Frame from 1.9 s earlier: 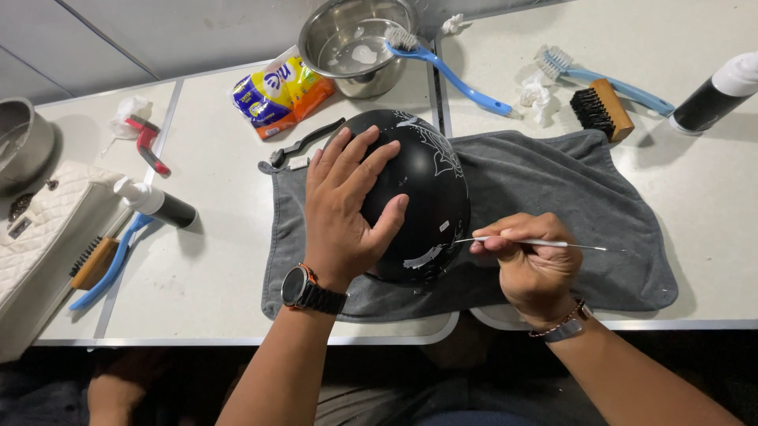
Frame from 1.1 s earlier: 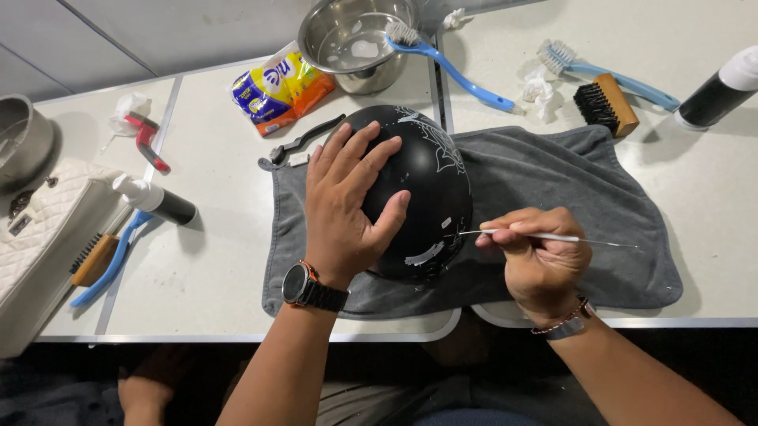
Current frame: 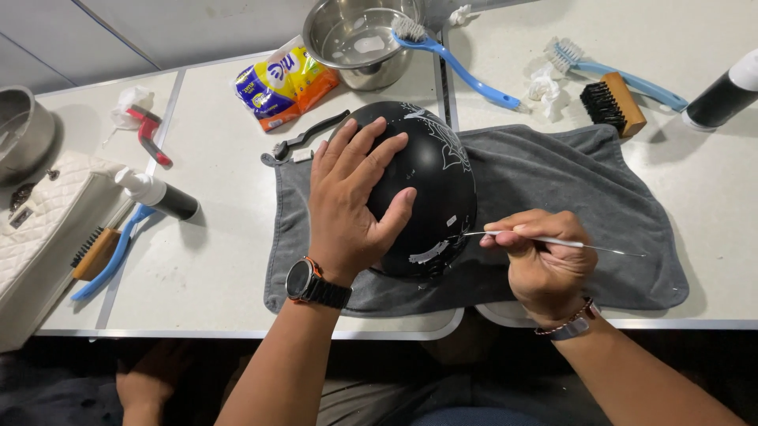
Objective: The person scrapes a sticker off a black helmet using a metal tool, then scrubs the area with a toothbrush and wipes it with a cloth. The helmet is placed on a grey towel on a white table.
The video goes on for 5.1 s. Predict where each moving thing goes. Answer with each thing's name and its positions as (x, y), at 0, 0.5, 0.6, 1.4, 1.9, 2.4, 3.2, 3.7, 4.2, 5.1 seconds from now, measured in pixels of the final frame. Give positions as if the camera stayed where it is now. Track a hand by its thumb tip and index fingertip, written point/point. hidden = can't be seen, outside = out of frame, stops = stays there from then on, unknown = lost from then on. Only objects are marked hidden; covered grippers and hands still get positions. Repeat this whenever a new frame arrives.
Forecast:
right hand: (504, 229)/(520, 237) (503, 231)/(517, 239) (495, 234)/(512, 241) (502, 229)/(519, 238) (497, 235)/(515, 243) (493, 237)/(509, 246) (483, 244)/(504, 249) (489, 249)/(507, 247) (484, 242)/(509, 237) (477, 236)/(506, 235)

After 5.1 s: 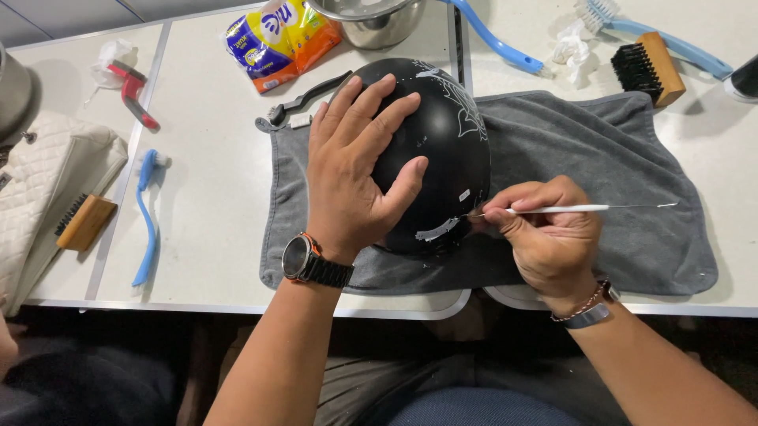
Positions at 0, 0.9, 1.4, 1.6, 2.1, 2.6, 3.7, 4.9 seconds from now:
thin metal scraper with white handle: (551, 209) (554, 208) (554, 208) (554, 209) (556, 207) (548, 208) (558, 194) (522, 263)
right hand: (489, 213)/(522, 213) (490, 207)/(524, 211) (492, 204)/(523, 209) (492, 207)/(524, 211) (494, 203)/(526, 208) (485, 207)/(518, 212) (512, 193)/(539, 193) (489, 265)/(484, 258)

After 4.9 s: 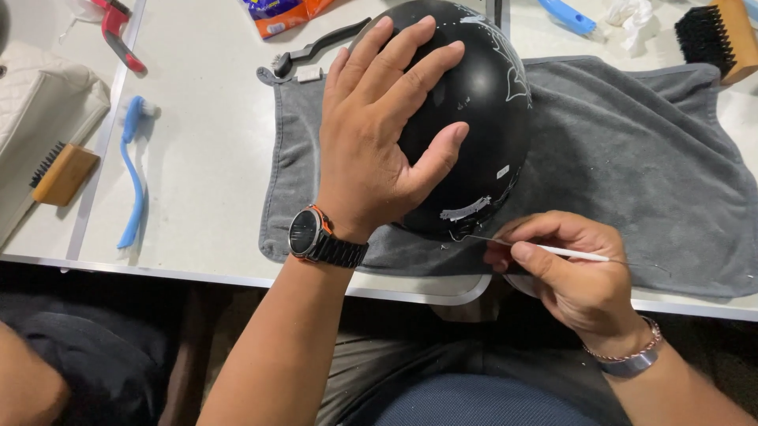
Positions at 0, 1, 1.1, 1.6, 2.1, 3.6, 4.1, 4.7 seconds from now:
black helmet with white decals: (431, 120) (433, 124) (433, 124) (432, 126) (433, 128) (433, 128) (431, 123) (426, 138)
thin metal scraper with white handle: (554, 251) (555, 231) (556, 231) (559, 231) (558, 229) (560, 233) (554, 228) (551, 222)
left hand: (463, 125)/(457, 54) (462, 125)/(455, 53) (462, 123)/(455, 52) (463, 124)/(456, 54) (462, 124)/(456, 54) (462, 123)/(456, 54) (454, 121)/(456, 49) (443, 118)/(452, 53)
right hand: (516, 250)/(511, 242) (520, 229)/(530, 230) (520, 227)/(530, 227) (522, 227)/(532, 229) (522, 224)/(534, 228) (525, 225)/(536, 230) (518, 221)/(527, 225) (519, 216)/(525, 221)

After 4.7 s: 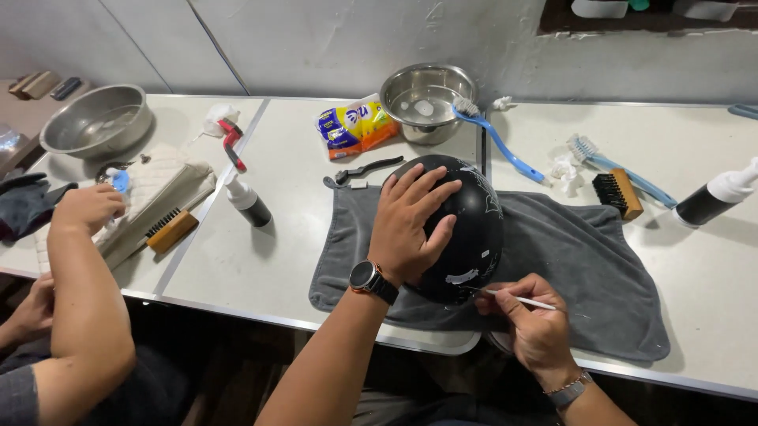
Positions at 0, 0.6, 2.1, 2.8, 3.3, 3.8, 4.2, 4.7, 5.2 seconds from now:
black helmet with white decals: (441, 228) (439, 228) (456, 197) stops
thin metal scraper with white handle: (522, 299) (536, 322) (534, 228) (544, 236) (566, 245) (556, 242) stops
left hand: (452, 218)/(459, 185) (453, 220)/(459, 186) (425, 236)/(390, 184) (457, 264)/(419, 181) stops
right hand: (500, 293)/(504, 297) (506, 314)/(515, 316) (522, 217)/(519, 190) (516, 241)/(525, 239) (533, 234)/(546, 242) (524, 232)/(535, 242) stops

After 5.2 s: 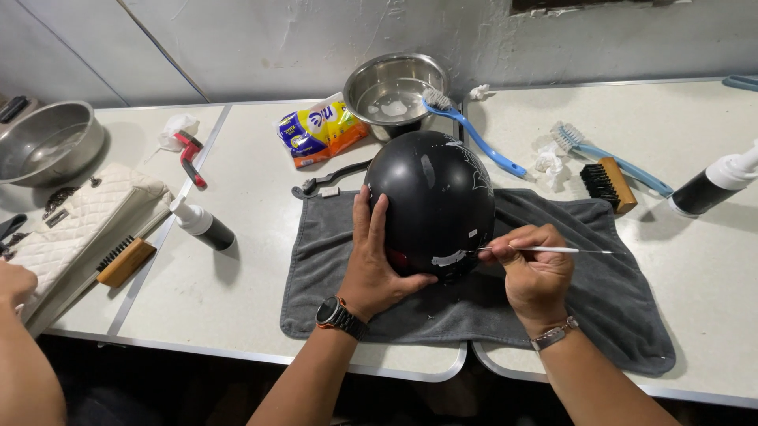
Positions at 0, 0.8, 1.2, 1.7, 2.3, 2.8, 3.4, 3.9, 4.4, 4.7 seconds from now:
thin metal scraper with white handle: (535, 248) (535, 251) (538, 251) (534, 252) (539, 252) (534, 251) (540, 250) (518, 265) (525, 256) (506, 275)
right hand: (499, 241)/(516, 248) (496, 244)/(513, 251) (499, 242)/(517, 250) (494, 243)/(513, 252) (499, 241)/(518, 251) (494, 242)/(514, 251) (503, 240)/(520, 248) (468, 264)/(489, 274) (486, 250)/(503, 257) (478, 259)/(487, 275)

